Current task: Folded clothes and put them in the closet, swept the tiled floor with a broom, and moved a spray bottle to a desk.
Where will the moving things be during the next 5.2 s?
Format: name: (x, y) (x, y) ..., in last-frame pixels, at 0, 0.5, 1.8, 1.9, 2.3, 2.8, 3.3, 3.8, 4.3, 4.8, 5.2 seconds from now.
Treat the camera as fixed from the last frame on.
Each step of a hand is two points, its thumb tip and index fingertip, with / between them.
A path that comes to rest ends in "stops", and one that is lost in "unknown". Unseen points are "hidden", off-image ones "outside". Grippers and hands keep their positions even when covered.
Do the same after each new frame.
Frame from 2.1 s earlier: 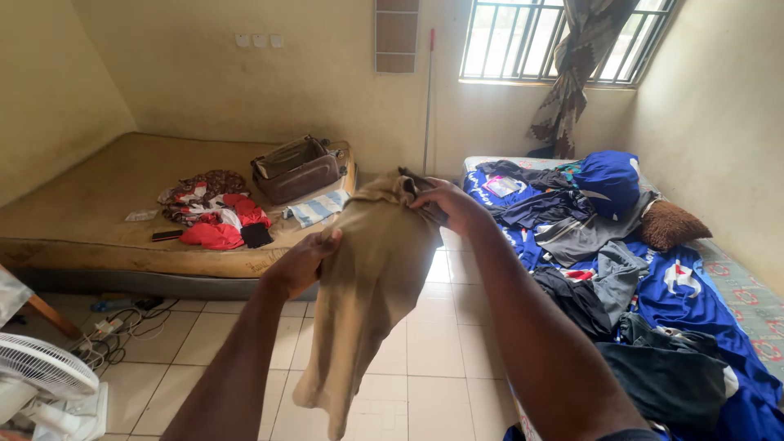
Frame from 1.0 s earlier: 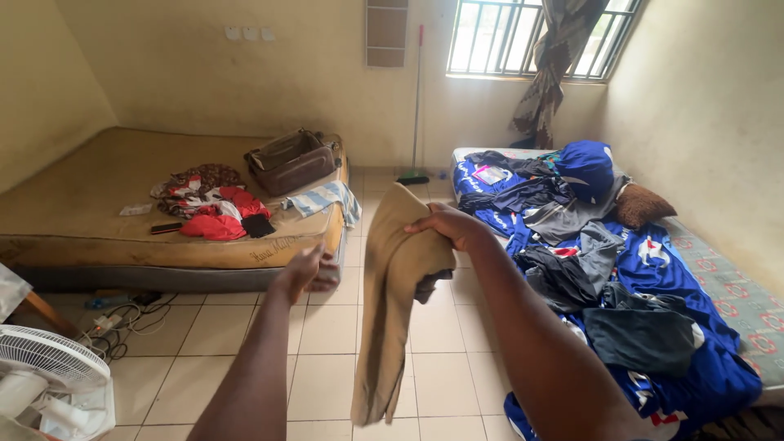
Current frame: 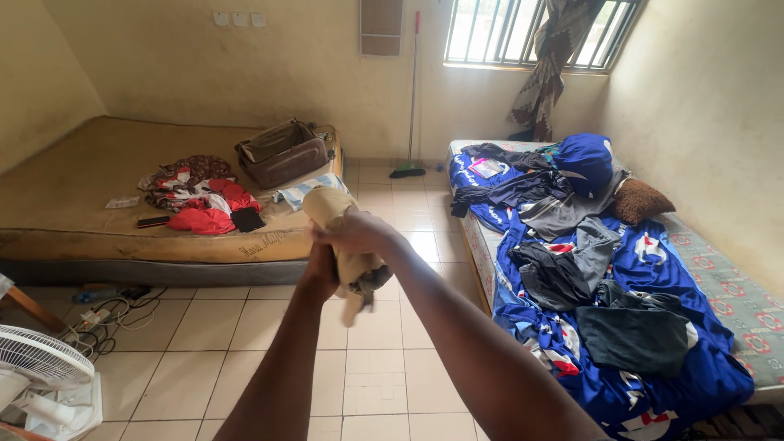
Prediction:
khaki garment: (348, 251) (328, 239) (206, 284) (159, 319) outside outside hidden hidden hidden hidden hidden
left hand: (309, 219)/(351, 220) (279, 236)/(307, 245) (161, 278)/(164, 267) (97, 316)/(109, 302) outside unknown
right hand: (311, 227)/(343, 237) (332, 207)/(333, 211) (236, 259)/(223, 270) (193, 286)/(176, 297) outside outside unknown

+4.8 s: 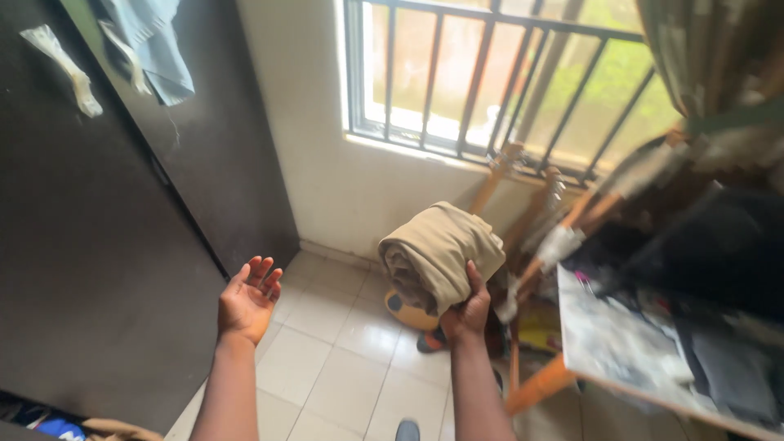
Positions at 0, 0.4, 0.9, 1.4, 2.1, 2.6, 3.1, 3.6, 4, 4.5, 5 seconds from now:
khaki garment: (440, 256) (373, 167) (320, 135) (281, 88) (278, 61) (233, 89) (195, 126) (147, 156) (91, 175) (9, 156) outside
dark wooden wardrobe door: (92, 245) (92, 245) (92, 245) (92, 245) outside outside outside outside stops
left hand: (247, 263)/(256, 258) (204, 199)/(213, 197) (120, 177)/(124, 173) (68, 100)/(32, 89) (74, 113)/(37, 108) (41, 178)/(25, 184) outside (74, 265)/(66, 276) (55, 231)/(40, 249) outside outside
right hand: (473, 261)/(458, 246) (399, 171)/(384, 167) (344, 137)/(334, 134) (301, 85)/(296, 84) (291, 53)/(281, 55) (240, 84)/(221, 92) (196, 126)/(173, 139) (150, 155)/(128, 173) (92, 170)/(77, 190) (23, 157)/(28, 158) outside

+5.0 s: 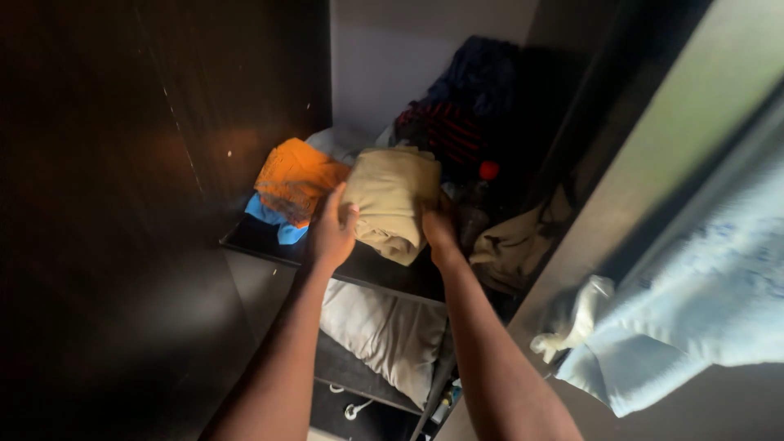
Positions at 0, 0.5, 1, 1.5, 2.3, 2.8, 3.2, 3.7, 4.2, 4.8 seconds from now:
khaki garment: (392, 200) (387, 212) (380, 216) (366, 235) (366, 235) (366, 235) (366, 235) hidden hidden hidden
dark wooden wardrobe door: (116, 220) (116, 220) (116, 220) (116, 220) (116, 220) (116, 346) (222, 374) (318, 290) (331, 291) (336, 339)
left hand: (354, 204)/(339, 181) (359, 242)/(359, 215) (351, 259)/(344, 236) (267, 359)/(271, 346) outside outside outside (411, 360)/(414, 333) (429, 356)/(415, 308) outside
right hand: (423, 194)/(429, 186) (379, 235)/(399, 209) (377, 242)/(399, 218) (325, 344)/(335, 309) outside outside/(360, 431) outside/(416, 422) outside/(528, 437) outside/(457, 430) outside

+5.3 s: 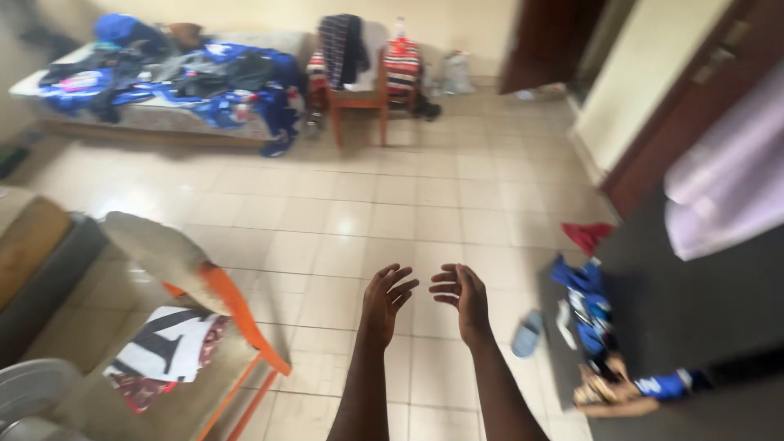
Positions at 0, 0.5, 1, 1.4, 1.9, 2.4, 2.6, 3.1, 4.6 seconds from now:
left hand: (391, 273)/(398, 265) (293, 233)/(299, 228) (281, 160)/(288, 161) (241, 137)/(248, 139) (159, 112)/(166, 113) (85, 89)/(93, 92) (65, 81)/(73, 82) outside/(7, 61) outside
right hand: (460, 266)/(441, 270) (346, 204)/(334, 214) (322, 124)/(312, 136) (275, 103)/(269, 114) (198, 82)/(195, 93) (122, 65)/(119, 75) (106, 59)/(103, 68) (37, 18)/(28, 27) outside

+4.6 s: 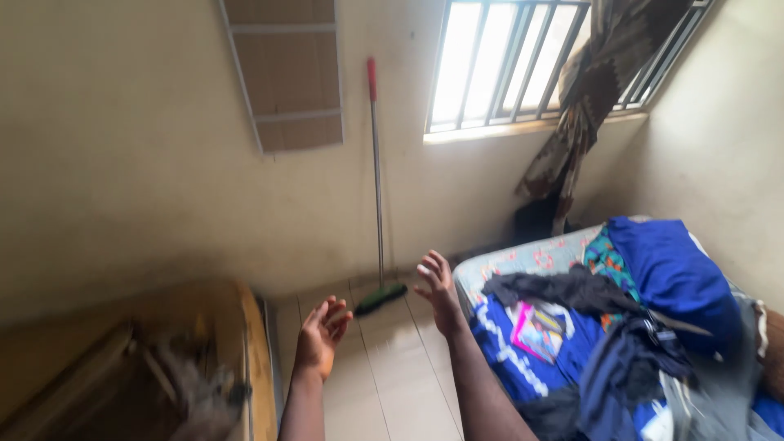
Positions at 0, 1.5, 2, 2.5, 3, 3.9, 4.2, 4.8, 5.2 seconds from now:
green broom with red-tipped handle: (377, 190) (388, 208) (441, 220) (435, 307) (483, 430) (430, 374) (453, 419) outside (482, 415)
left hand: (324, 305)/(334, 300) (284, 205)/(289, 208) (334, 215)/(340, 216) (485, 283)/(489, 262) outside (480, 412)/(492, 389) outside/(527, 440) outside outside
right hand: (423, 272)/(430, 255) (373, 113)/(378, 111) (443, 104)/(445, 110) (500, 234)/(490, 245) outside outside outside outside outside

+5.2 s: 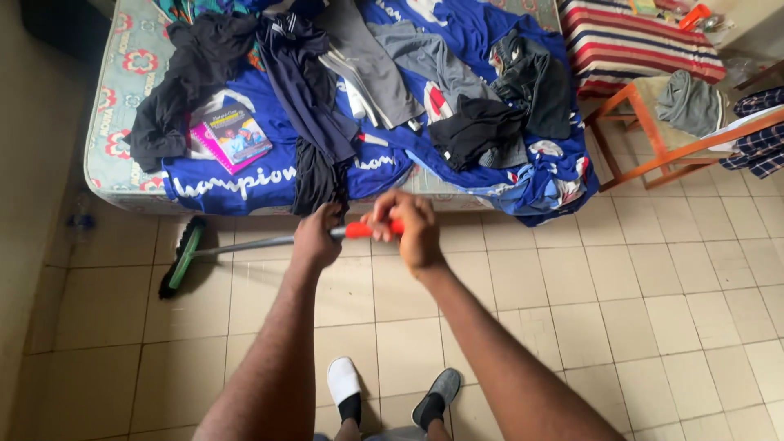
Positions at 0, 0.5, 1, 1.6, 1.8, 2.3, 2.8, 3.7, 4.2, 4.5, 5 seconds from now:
green broom with red-tipped handle: (279, 241) (453, 245) (558, 271) (607, 259) (637, 263) (442, 279) (537, 248) (390, 298) (614, 295) (648, 302) (513, 316)
left hand: (335, 235)/(338, 210) (493, 240)/(507, 225) (582, 252)/(593, 235) (618, 257)/(633, 250) (658, 257)/(663, 246) (470, 257)/(451, 246) (592, 233)/(593, 217) (417, 271)/(400, 261) (635, 275)/(640, 257) (666, 281)/(670, 276) (510, 291)/(513, 281)
right hand: (396, 207)/(380, 219) (627, 213)/(611, 228) (761, 230)/(740, 242) outside/(783, 259) outside (562, 223)/(551, 247) (742, 174)/(727, 184) (491, 219)/(497, 249) outside outside (650, 273)/(651, 296)

